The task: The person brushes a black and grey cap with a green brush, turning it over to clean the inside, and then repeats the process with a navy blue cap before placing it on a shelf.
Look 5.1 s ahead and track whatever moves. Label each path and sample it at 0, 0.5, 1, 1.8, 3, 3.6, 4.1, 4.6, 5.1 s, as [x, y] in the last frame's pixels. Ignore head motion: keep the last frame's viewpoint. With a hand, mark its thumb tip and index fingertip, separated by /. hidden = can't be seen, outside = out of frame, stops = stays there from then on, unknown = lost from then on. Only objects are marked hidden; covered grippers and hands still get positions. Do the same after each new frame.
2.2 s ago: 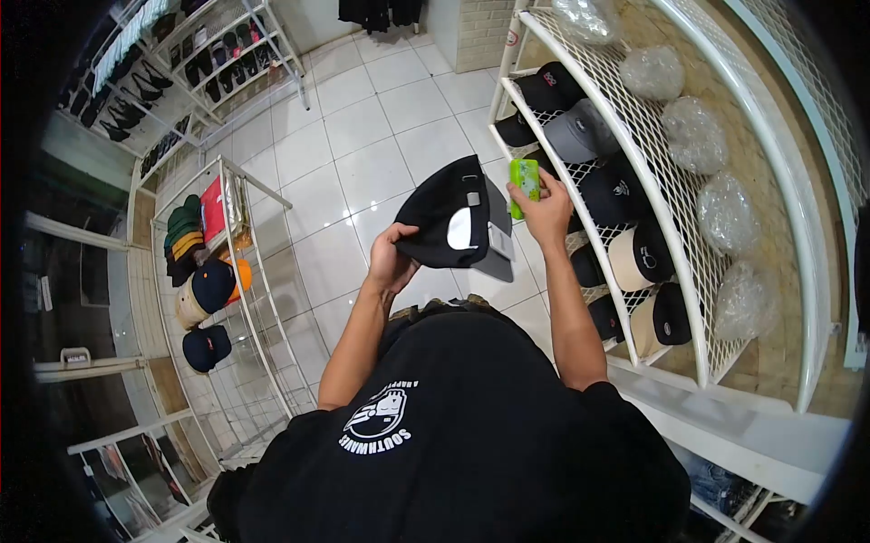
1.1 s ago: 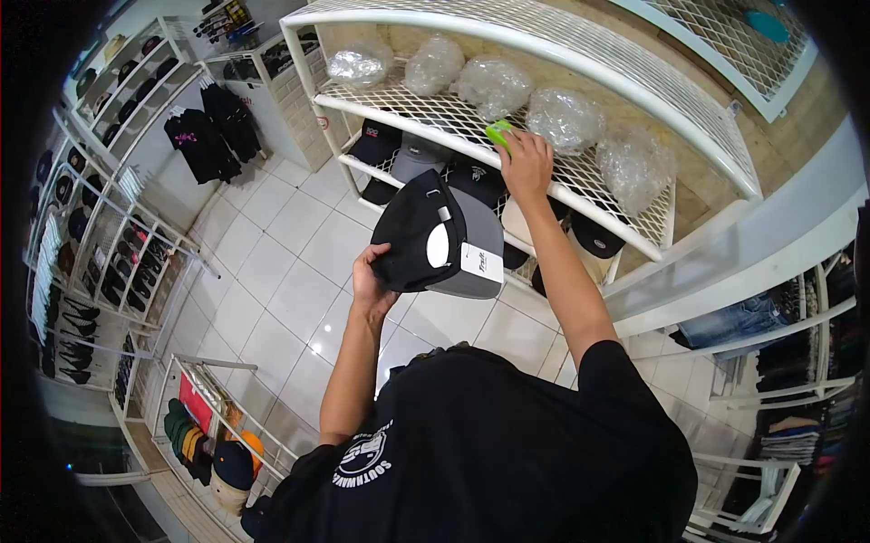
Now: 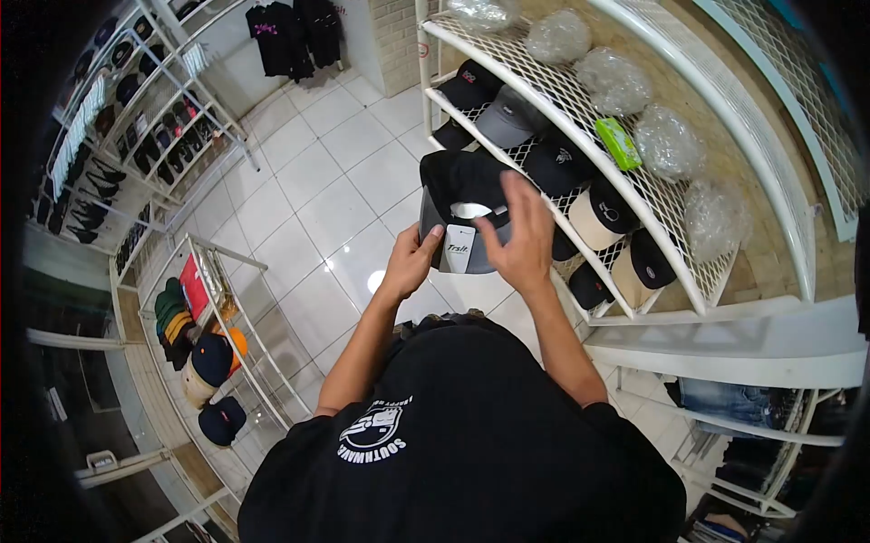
black cap with grey brim: [465, 206] [463, 224] [464, 227] [474, 225] [465, 222] [458, 217] [461, 201] [451, 170] [441, 133]
left hand: [438, 221]/[444, 226] [422, 232]/[430, 238] [433, 230]/[438, 236] [441, 231]/[450, 229] [429, 227]/[440, 221] [414, 220]/[425, 212] [415, 217]/[426, 208] [395, 180]/[402, 179] [398, 122]/[406, 127]
right hand: [481, 215]/[509, 173] [443, 256]/[452, 228] [471, 207]/[485, 197] [456, 208]/[469, 211] [457, 201]/[462, 197] [455, 228]/[448, 205] [407, 235]/[435, 178] [483, 160]/[480, 157] [420, 148]/[413, 128]

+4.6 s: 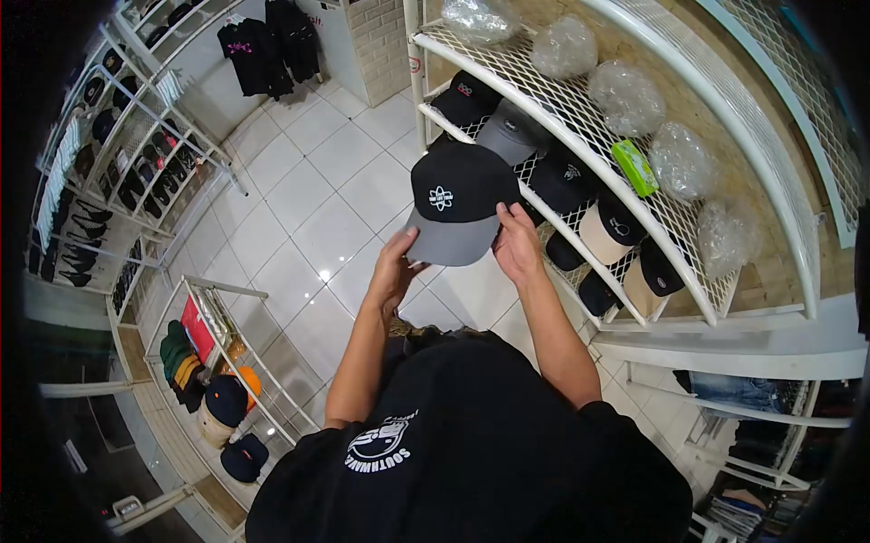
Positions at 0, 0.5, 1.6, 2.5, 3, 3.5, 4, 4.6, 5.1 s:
black cap with grey brim: [459, 200] [437, 150] [480, 76] [478, 72] [480, 84] stops
navy cap with red patch: [243, 457] [243, 457] [243, 457] [243, 457] [243, 457] [243, 457] [243, 457] [237, 463] [222, 424]
left hand: [407, 224]/[411, 218] [399, 152]/[407, 155] [439, 112]/[446, 109] [426, 115]/[431, 111] [332, 246]/[344, 250] [291, 406]/[297, 401] [268, 467]/[270, 464] [241, 460]/[233, 469] [222, 444]/[224, 433]
right hand: [500, 197]/[495, 192] [427, 181]/[417, 159] [462, 93]/[460, 77] [461, 90]/[462, 76] [358, 231]/[357, 217] [298, 386]/[291, 381] [258, 451]/[256, 448] [252, 450]/[251, 447] [217, 402]/[229, 408]

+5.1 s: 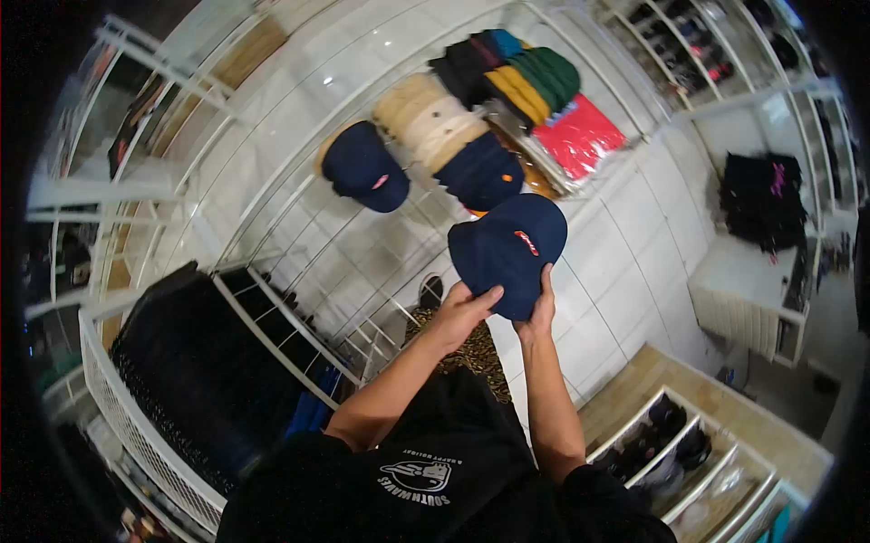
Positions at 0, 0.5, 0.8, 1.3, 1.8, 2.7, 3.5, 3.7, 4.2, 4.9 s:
green brush: outside outside outside outside [650, 533] [687, 477] [725, 452] [687, 474] [656, 499] [632, 522]
navy cap with red patch: [508, 252] [627, 407] [638, 486] [630, 522] [631, 501] [643, 468] [655, 436] [641, 445] [607, 483] [602, 501]
left hand: [497, 286]/[501, 269] [660, 419]/[660, 407] [669, 493]/[663, 491] [659, 529]/[653, 526] [671, 511]/[658, 506] [704, 474]/[681, 478] [712, 461]/[694, 446] [700, 466]/[687, 455] [663, 500]/[643, 494] [648, 521]/[634, 514]
right hand: [551, 258]/[521, 250] [667, 439]/[658, 421] [657, 514]/[657, 507] outside [647, 540]/[666, 542] [680, 491]/[704, 491] [704, 465]/[740, 467] [673, 491]/[710, 493] [646, 513]/[676, 513] [619, 536]/[645, 537]

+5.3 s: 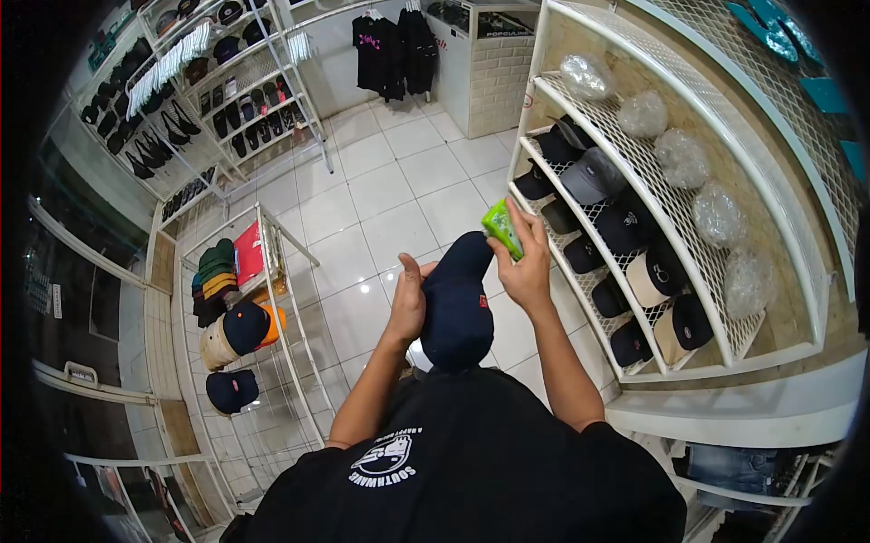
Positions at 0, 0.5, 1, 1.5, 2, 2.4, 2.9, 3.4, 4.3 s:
green brush: [503, 228] [481, 251] [472, 266] [467, 267] [491, 251] [471, 263] [479, 244] [379, 237] [221, 279]
navy cap with red patch: [457, 304] [455, 298] [453, 299] [448, 299] [452, 296] [440, 300] [435, 292] [383, 296] [237, 323]
left hand: [402, 250]/[460, 265] [432, 257]/[452, 266] [421, 263]/[444, 270] [414, 261]/[438, 267] [410, 261]/[437, 262] [412, 265]/[437, 272] [389, 265]/[420, 258] [355, 297]/[360, 277] [211, 284]/[216, 269]
right hand: [493, 240]/[509, 195] [479, 265]/[483, 222] [472, 281]/[465, 239] [464, 280]/[463, 239] [477, 262]/[497, 221] [462, 279]/[465, 235] [467, 255]/[484, 217] [376, 255]/[368, 204] [230, 290]/[201, 253]

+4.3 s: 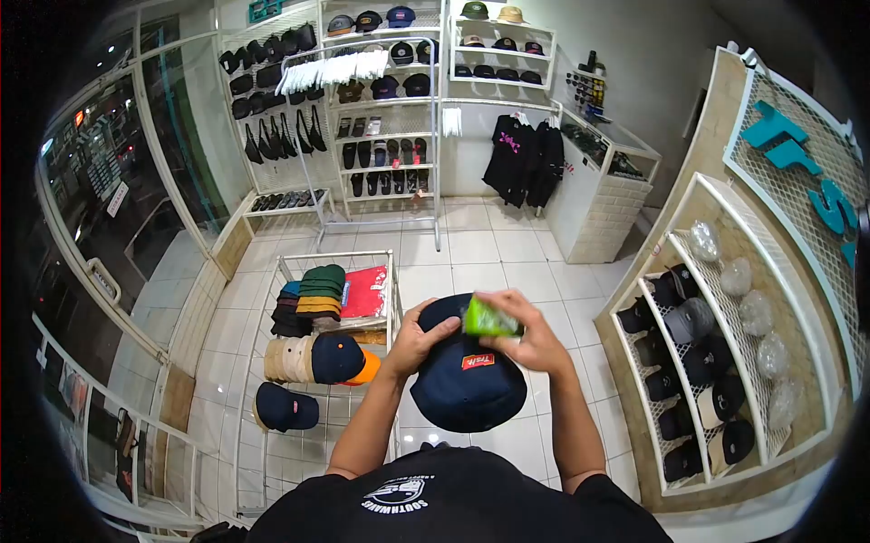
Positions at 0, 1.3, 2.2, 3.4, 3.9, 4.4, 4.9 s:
green brush: [489, 319] [517, 345] [515, 348] [522, 338] [509, 357] [521, 336] [511, 359]
navy cap with red patch: [466, 364] [488, 380] [475, 375] [484, 389] [470, 375] [483, 387] [475, 390]
left hand: [456, 317]/[457, 305] [481, 334]/[485, 323] [463, 328]/[468, 317] [470, 348]/[475, 338] [454, 332]/[463, 323] [464, 345]/[468, 332] [471, 341]/[477, 334]
right hand: [486, 333]/[480, 286] [510, 361]/[514, 316] [503, 365]/[512, 321] [510, 349]/[524, 313] [499, 371]/[510, 333] [509, 347]/[525, 312] [502, 371]/[505, 330]

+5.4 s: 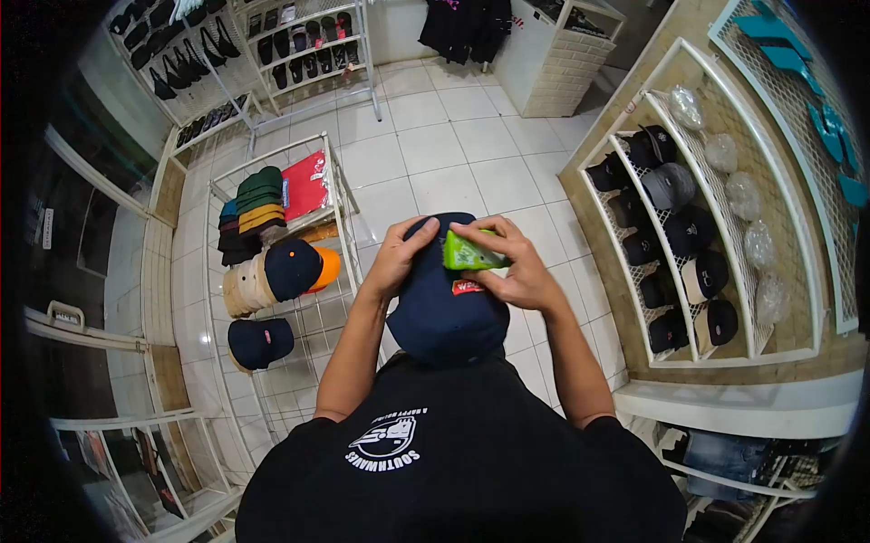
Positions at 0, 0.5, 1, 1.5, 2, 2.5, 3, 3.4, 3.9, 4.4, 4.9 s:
green brush: [473, 251] [468, 243] [491, 233] [510, 235] [556, 221] [531, 215] [495, 231] [497, 223] [482, 236] [508, 233] [521, 246]
navy cap with red patch: [449, 292] [449, 287] [448, 280] [439, 251] [469, 260] [471, 265] [460, 266] [461, 268] [458, 256] [459, 259] [447, 254]
left hand: [435, 217]/[450, 220] [437, 219]/[451, 225] [418, 214]/[435, 215] [383, 203]/[395, 193] [434, 281]/[435, 245] [433, 293]/[448, 292] [433, 285]/[439, 276] [430, 295]/[435, 284] [440, 249]/[461, 252] [415, 245]/[450, 240] [366, 235]/[414, 229]
right hand: [472, 272]/[455, 224] [471, 261]/[460, 215] [480, 253]/[488, 205] [504, 236]/[512, 209] [534, 238]/[545, 197] [513, 229]/[528, 181] [484, 248]/[485, 203] [487, 238]/[495, 196] [485, 251]/[485, 208] [498, 239]/[514, 201] [509, 251]/[523, 218]

